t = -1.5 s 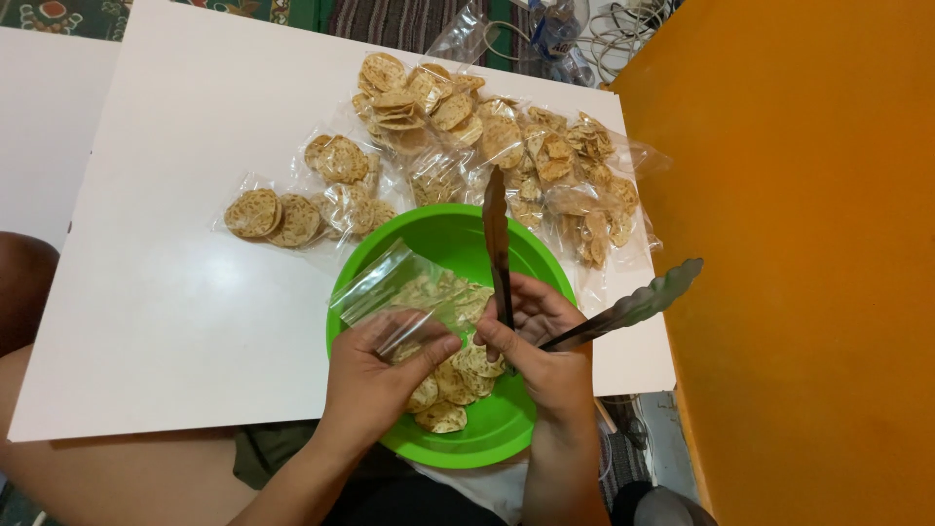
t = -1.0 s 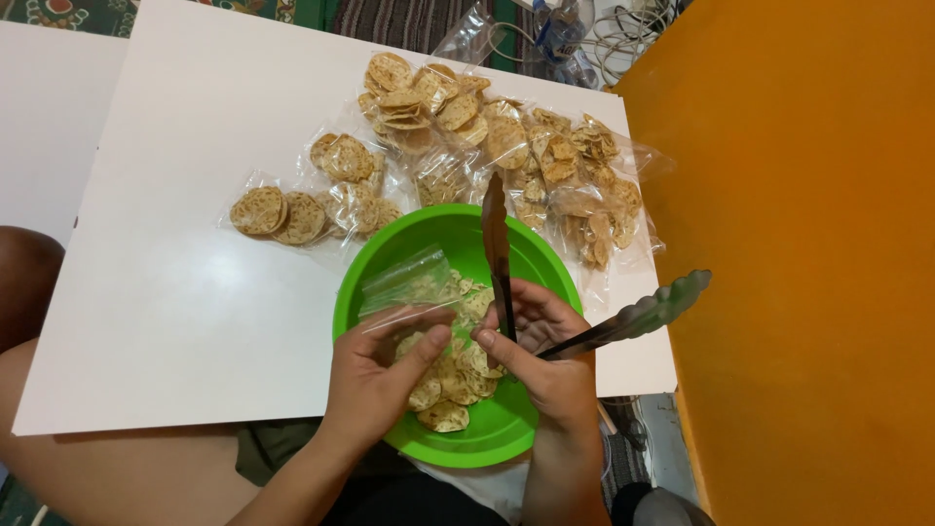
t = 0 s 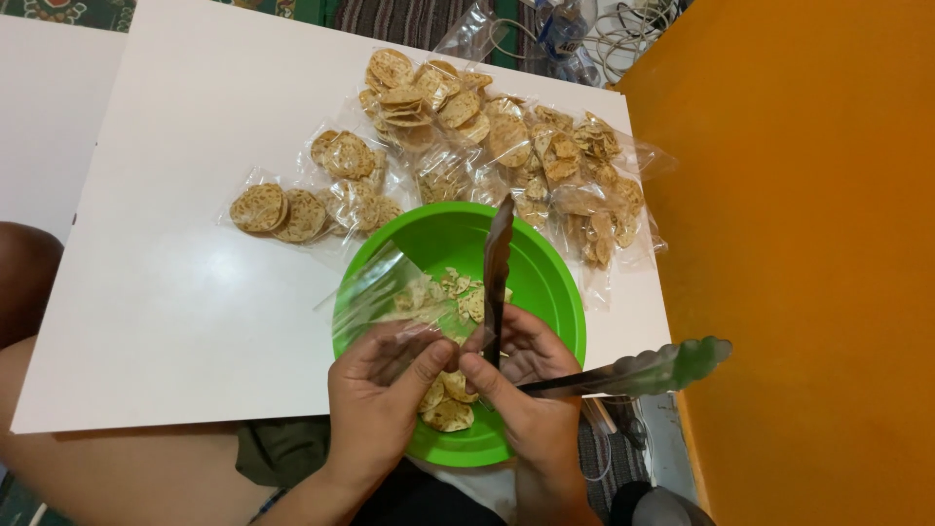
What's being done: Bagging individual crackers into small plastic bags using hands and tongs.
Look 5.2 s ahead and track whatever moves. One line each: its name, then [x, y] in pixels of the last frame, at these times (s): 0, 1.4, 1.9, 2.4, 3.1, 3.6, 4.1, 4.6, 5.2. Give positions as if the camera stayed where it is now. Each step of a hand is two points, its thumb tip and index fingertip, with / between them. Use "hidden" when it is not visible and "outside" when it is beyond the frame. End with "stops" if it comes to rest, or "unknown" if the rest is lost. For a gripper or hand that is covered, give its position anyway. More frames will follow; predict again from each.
metal tongs: [548, 365] [553, 373] [564, 381] [563, 383] [578, 378] [562, 384] [559, 374] [543, 326] [535, 348]
clear plastic bag: [392, 304] [388, 314] [330, 306] [326, 309] [347, 314] [373, 308] [347, 310] [308, 311] [313, 310]
left hand: [444, 359]/[434, 338] [447, 358]/[450, 337] [347, 322]/[361, 296] [337, 330]/[355, 306] [347, 335]/[372, 309] [415, 344]/[428, 291] [393, 325]/[405, 307] [351, 319]/[361, 300] [362, 321]/[369, 304]
right hand: [469, 367]/[491, 309] [484, 361]/[513, 309] [487, 379]/[533, 301] [483, 400]/[529, 303] [517, 361]/[554, 318] [483, 390]/[525, 316] [507, 369]/[533, 307] [553, 382]/[534, 301] [539, 378]/[558, 304]

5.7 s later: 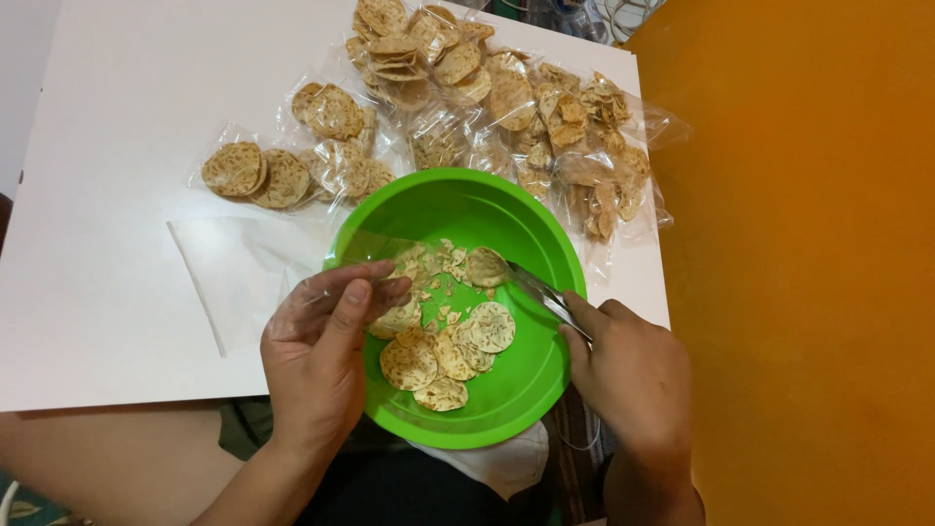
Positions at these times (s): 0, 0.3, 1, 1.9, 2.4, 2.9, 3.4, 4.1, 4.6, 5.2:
metal tongs: [552, 301] [568, 292] [514, 335] [499, 327] [498, 329] [521, 329] [480, 333] [490, 345] [494, 323] [468, 323]
clear plastic bag: [292, 281] [296, 277] [290, 291] [390, 281] [422, 294] [385, 266] [313, 257] [289, 251] [297, 246] [301, 255]
round cracker: [486, 266] [496, 239] [422, 276] [408, 272] [416, 270] [342, 241] [223, 234] [194, 249] [201, 244] [208, 253]
left hand: [356, 293]/[364, 273] [349, 289]/[357, 270] [376, 294]/[375, 268] [410, 329]/[370, 244] [426, 341]/[382, 243] [340, 268]/[354, 251] [254, 273]/[265, 263] [281, 284]/[255, 240] [289, 279]/[251, 231] [291, 287]/[264, 241]
right hand: [571, 332]/[572, 297] [585, 339]/[591, 293] [534, 379]/[534, 334] [511, 379]/[508, 327] [514, 378]/[508, 326] [535, 378]/[531, 321] [485, 366]/[498, 320] [518, 377]/[506, 335] [519, 358]/[518, 319] [495, 349]/[491, 321]

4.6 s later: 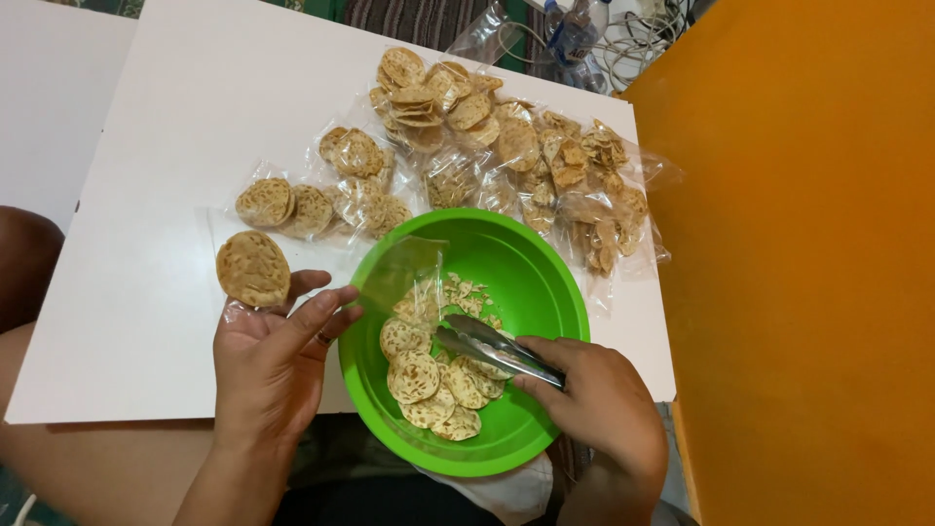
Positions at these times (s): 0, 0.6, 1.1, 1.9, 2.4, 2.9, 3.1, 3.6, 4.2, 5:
metal tongs: [504, 352] [479, 351] [556, 320] [534, 330] [507, 333] [519, 373] [493, 376] [522, 348] [560, 334] [491, 348]
clear plastic bag: [329, 273] [332, 282] [317, 277] [399, 285] [400, 296] [309, 287] [319, 285] [260, 281] [278, 275] [348, 301]
round cracker: [253, 269] [258, 277] [246, 276] [349, 286] [347, 298] [254, 302] [260, 300] [192, 294] [225, 291] [297, 307]
round cracker: [413, 376] [413, 374] [467, 270] [440, 288] [416, 282] [313, 270] [320, 270] [258, 260] [286, 256] [346, 274]
round cracker: [405, 338] [405, 338] [405, 338] [405, 338] [405, 338] [405, 338] [405, 338] [427, 296] [479, 256] [386, 288]
left hand: [321, 303]/[288, 258] [323, 310]/[299, 268] [314, 307]/[281, 264] [404, 329]/[363, 274] [401, 313]/[394, 287] [322, 295]/[319, 269] [328, 295]/[327, 269] [267, 284]/[264, 257] [297, 277]/[290, 259] [378, 312]/[358, 289]
right hand: [527, 387]/[527, 349] [504, 378]/[500, 351] [571, 361]/[574, 324] [555, 374]/[552, 335] [526, 376]/[524, 333] [542, 403]/[538, 375] [520, 401]/[518, 376] [535, 374]/[539, 344] [573, 382]/[574, 337] [513, 388]/[511, 347]

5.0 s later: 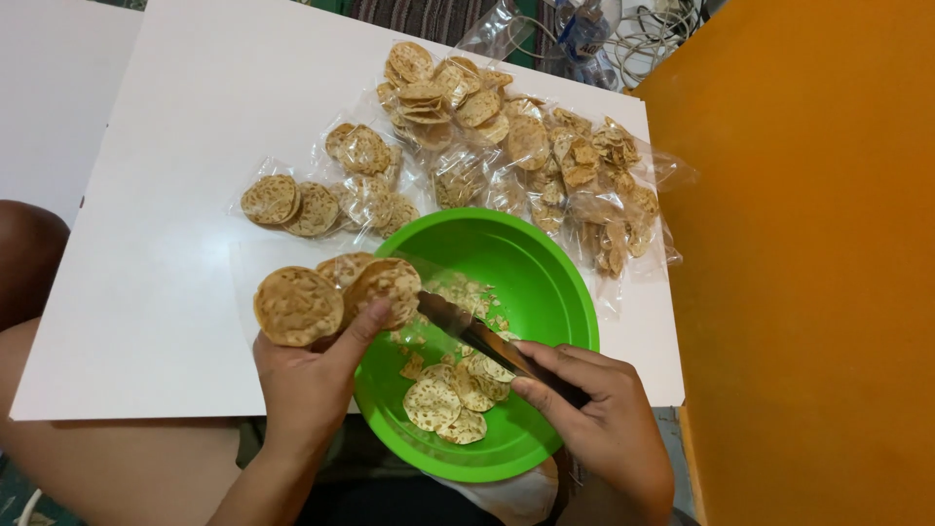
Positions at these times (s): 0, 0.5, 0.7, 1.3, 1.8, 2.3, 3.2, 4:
metal tongs: [497, 348] [558, 418] [535, 427] [513, 364] [536, 341] [547, 338] [578, 315] [662, 312]
clear plastic bag: [351, 300] [327, 296] [319, 295] [327, 296] [308, 292] [375, 296] [405, 308] [473, 320]
round cracker: [298, 305] [273, 296] [270, 297] [279, 301] [250, 300] [318, 302] [341, 310] [403, 315]
round cracker: [346, 273] [326, 265] [322, 266] [333, 270] [302, 262] [373, 270] [392, 281] [450, 289]
round cracker: [384, 292] [367, 287] [365, 285] [372, 289] [346, 281] [403, 288] [416, 312] hidden
round cracker: [432, 403] [432, 403] [432, 403] [420, 360] [452, 323] [454, 298] [453, 318] [510, 328]
left hand: [381, 311]/[360, 287] [347, 293]/[341, 273] [346, 294]/[339, 276] [352, 296]/[344, 280] [327, 290]/[324, 271] [393, 306]/[377, 287] [430, 334]/[421, 292] [436, 338]/[437, 287]
right hand: [519, 389]/[517, 347] [580, 445]/[567, 404] [565, 458]/[549, 405] [543, 391]/[545, 364] [558, 375]/[550, 341] [557, 371]/[557, 330] [514, 372]/[550, 269] [601, 313]/[627, 252]

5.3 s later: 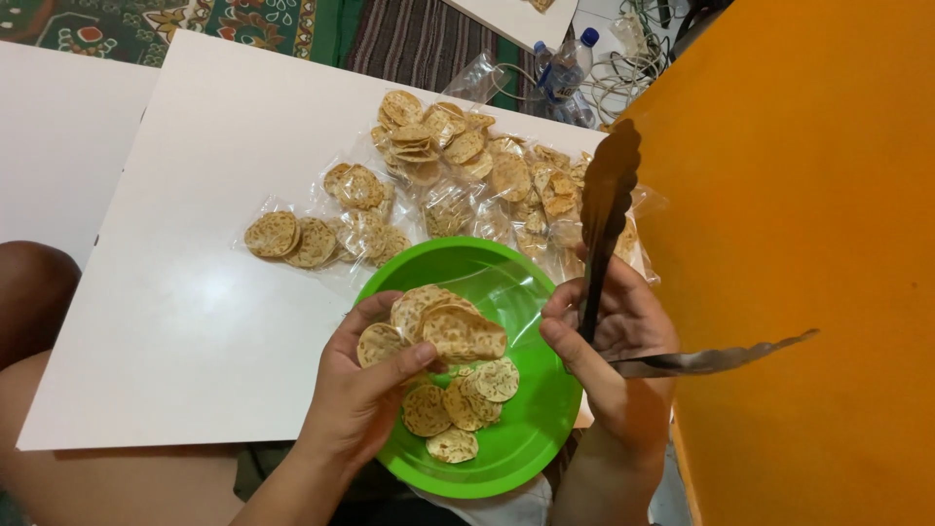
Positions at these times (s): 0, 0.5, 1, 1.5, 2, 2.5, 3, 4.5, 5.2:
metal tongs: [621, 321] [703, 363] [739, 383] [713, 387] [659, 364] [613, 346] [581, 351] [525, 370] [525, 370]
clear plastic bag: [446, 321] [532, 387] [554, 400] [535, 423] [367, 159] [376, 179] [367, 195] stops
green plastic bowl: [465, 368] [465, 368] [465, 368] [465, 368] [465, 368] [461, 363] [439, 357] [432, 347] [438, 342]
round cracker: [465, 333] [542, 382] [559, 399] [530, 435] hidden hidden hidden hidden hidden
left hand: [422, 354]/[403, 301] [508, 402]/[506, 353] [539, 433]/[533, 362] [519, 480]/[533, 414] [378, 204]/[349, 164] [371, 192]/[369, 163] [352, 221]/[356, 194] [384, 374]/[383, 360] [392, 382]/[388, 364]
right hand: [548, 334]/[580, 250] [618, 376]/[649, 277] [669, 414]/[689, 306] [630, 422]/[636, 319] [602, 386]/[636, 319] [570, 377]/[616, 348] [531, 378]/[574, 338] [677, 446]/[685, 450] [597, 453]/[606, 442]

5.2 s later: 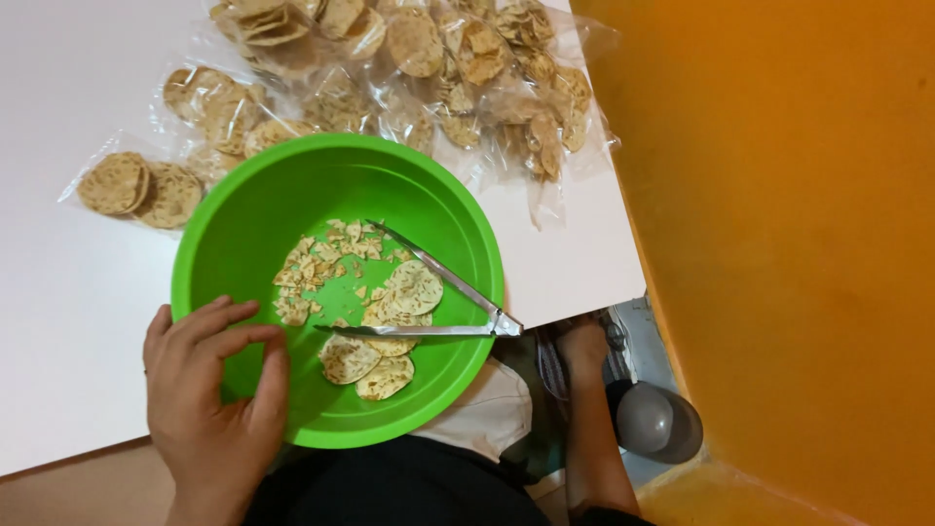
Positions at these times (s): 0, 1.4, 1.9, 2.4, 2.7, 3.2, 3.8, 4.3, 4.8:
green plastic bowl: [337, 289] [333, 301] [326, 291] [322, 316] [322, 316] [322, 316] [335, 317] [341, 309] [315, 327]
pack of empty plastic bags: hidden [625, 329] [655, 287] [487, 307] [389, 325] [567, 273] hidden hidden hidden
clear plastic bag: hidden hidden hidden hidden hidden [198, 279] [220, 285] [222, 287] [337, 320]
left hand: [281, 351]/[265, 335] [269, 354]/[251, 337] [265, 346]/[248, 331] [431, 367]/[403, 300] [333, 341]/[340, 314] [132, 295]/[137, 283] [130, 284]/[187, 273] [149, 298]/[196, 287] [350, 361]/[325, 361]
right hand: [563, 346]/[572, 333] [640, 312]/[629, 311] [670, 272]/[654, 266] [495, 281]/[451, 260] [402, 310]/[360, 265] [562, 251]/[550, 209] [478, 247]/[464, 266] [464, 288]/[461, 231] [366, 396]/[376, 282]

